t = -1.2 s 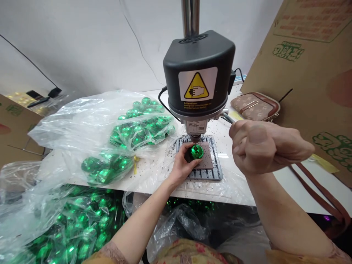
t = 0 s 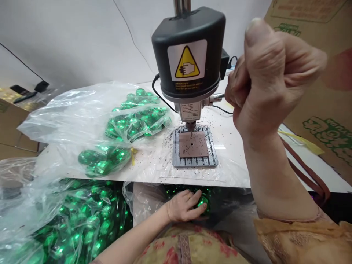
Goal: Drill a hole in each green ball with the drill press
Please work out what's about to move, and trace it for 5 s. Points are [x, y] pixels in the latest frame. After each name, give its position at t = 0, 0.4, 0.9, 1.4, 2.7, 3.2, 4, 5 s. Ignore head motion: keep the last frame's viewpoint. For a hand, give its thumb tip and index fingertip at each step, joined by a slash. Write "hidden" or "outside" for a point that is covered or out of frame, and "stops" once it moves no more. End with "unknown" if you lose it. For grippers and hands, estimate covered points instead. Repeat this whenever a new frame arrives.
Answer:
drill press feed lever: [223, 96] [224, 100] [229, 109] [226, 113] [221, 103] [223, 98] [227, 96] [220, 100]
shiny green ball: hidden hidden hidden hidden [149, 133] [177, 139] [192, 140] [192, 141]
clear plastic collection bag: [165, 202] [165, 202] [196, 210] outside [188, 210] stops
left hand: [203, 216]/[206, 205] [198, 220]/[194, 208] [205, 227]/[196, 227] outside [154, 138]/[152, 128] [176, 136]/[175, 129] [196, 145]/[190, 133] [196, 147]/[190, 135]

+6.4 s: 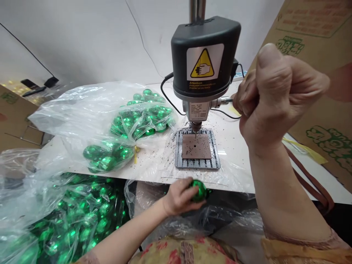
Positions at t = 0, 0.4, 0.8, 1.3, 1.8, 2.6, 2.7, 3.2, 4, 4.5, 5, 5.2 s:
drill press feed lever: [230, 100] [228, 100] [230, 99] [233, 98] [239, 96] [238, 96] [237, 97] [233, 100] [233, 97] stops
shiny green ball: hidden hidden [161, 126] [178, 142] [190, 139] [196, 142] [196, 142] [196, 143] [196, 142] [202, 196] hidden hidden
left hand: [201, 199]/[199, 187] [172, 159]/[177, 156] [164, 131]/[165, 123] [175, 135]/[178, 131] [193, 140]/[189, 132] [201, 148]/[194, 136] [201, 148]/[194, 136] [200, 148]/[194, 136] [201, 148]/[194, 137] [203, 208]/[207, 198] [154, 137]/[158, 134] [153, 132]/[154, 127]
right hand: [260, 55]/[247, 102] [264, 53]/[244, 102] [261, 56]/[244, 105] [262, 57]/[245, 104] [270, 49]/[247, 106] [264, 56]/[245, 108] [264, 61]/[244, 111] [255, 91]/[238, 127] [261, 53]/[245, 103] [263, 32]/[245, 87] [269, 33]/[242, 88] [267, 34]/[242, 88]

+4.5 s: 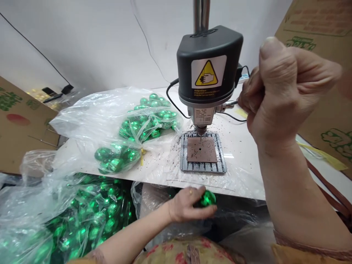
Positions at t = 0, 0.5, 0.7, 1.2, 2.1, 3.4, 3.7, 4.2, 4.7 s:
shiny green ball: hidden hidden hidden [170, 138] [197, 139] [201, 145] stops
left hand: [209, 212]/[212, 202] [160, 140]/[163, 137] [159, 134]/[159, 130] [165, 132]/[166, 131] [199, 145]/[191, 136] [205, 151]/[199, 140] stops
right hand: [266, 42]/[249, 93] [272, 43]/[246, 94] [269, 43]/[246, 94] [273, 43]/[245, 95] [271, 43]/[251, 99] [261, 72]/[250, 116] [263, 88]/[247, 128] [252, 108]/[249, 140] [239, 122]/[244, 145]

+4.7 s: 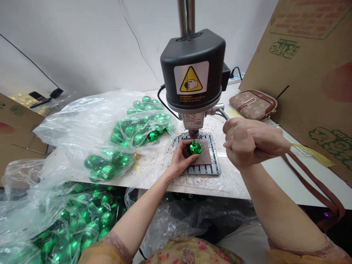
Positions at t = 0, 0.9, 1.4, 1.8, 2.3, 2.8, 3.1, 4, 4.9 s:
drill press feed lever: [224, 115] [223, 106] [222, 106] [223, 106] [225, 106] [228, 107] [228, 107] [226, 110] [225, 113]
shiny green ball: [195, 148] [189, 162] hidden hidden hidden hidden hidden hidden hidden
shiny green ball: hidden hidden hidden [151, 133] [185, 149] [189, 145] [194, 148] stops
left hand: [199, 155]/[193, 143] [195, 173]/[191, 163] [182, 193]/[185, 186] [161, 134]/[159, 133] [184, 145]/[183, 140] [194, 147]/[188, 140] [199, 152]/[193, 141] stops
right hand: [228, 128]/[234, 150] [240, 35]/[231, 85] [245, 35]/[226, 84] [244, 36]/[226, 85] [245, 32]/[231, 88] [246, 30]/[234, 91] [245, 35]/[235, 91] [246, 96]/[234, 134] [229, 123]/[236, 147]

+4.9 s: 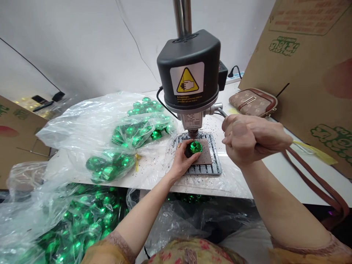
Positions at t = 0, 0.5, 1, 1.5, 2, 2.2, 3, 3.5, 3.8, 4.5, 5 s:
shiny green ball: [195, 147] [196, 148] [200, 194] hidden hidden hidden hidden hidden hidden hidden hidden
shiny green ball: hidden hidden hidden hidden [157, 135] [173, 147] [194, 146] stops
left hand: [200, 152]/[195, 140] [200, 152]/[194, 141] [205, 203]/[199, 188] [165, 152]/[168, 149] [164, 136]/[159, 130] [171, 144]/[167, 140] [199, 153]/[191, 141] stops
right hand: [227, 123]/[234, 147] [226, 127]/[230, 150] [241, 58]/[232, 108] [241, 66]/[230, 109] [242, 67]/[230, 110] [244, 66]/[231, 111] [243, 64]/[233, 113] [242, 76]/[233, 121] [242, 94]/[233, 132] [236, 117]/[231, 144] [223, 130]/[229, 151]

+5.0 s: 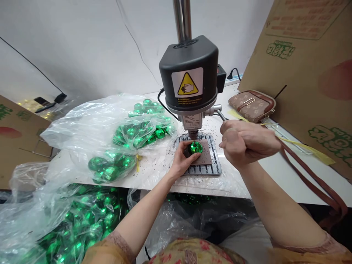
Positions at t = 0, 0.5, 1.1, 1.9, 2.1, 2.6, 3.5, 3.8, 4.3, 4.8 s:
drill press feed lever: [222, 116] [222, 110] [219, 112] [223, 111] [225, 110] [226, 110] [223, 111] [223, 112] [224, 114] [223, 115]
shiny green ball: [196, 148] [191, 155] hidden hidden hidden hidden hidden hidden hidden hidden
shiny green ball: hidden hidden hidden [182, 148] [188, 146] [194, 148] stops
left hand: [201, 153]/[193, 143] [197, 161]/[188, 151] [175, 164]/[177, 158] [182, 149]/[179, 140] [191, 148]/[187, 139] [198, 153]/[192, 141] [201, 155]/[194, 142] stops
right hand: [222, 130]/[228, 151] [236, 71]/[230, 115] [236, 77]/[229, 117] [239, 78]/[229, 120] [237, 79]/[231, 121] [238, 80]/[232, 122] [236, 96]/[231, 132] [236, 107]/[230, 139] [233, 118]/[230, 144] [224, 126]/[229, 150]

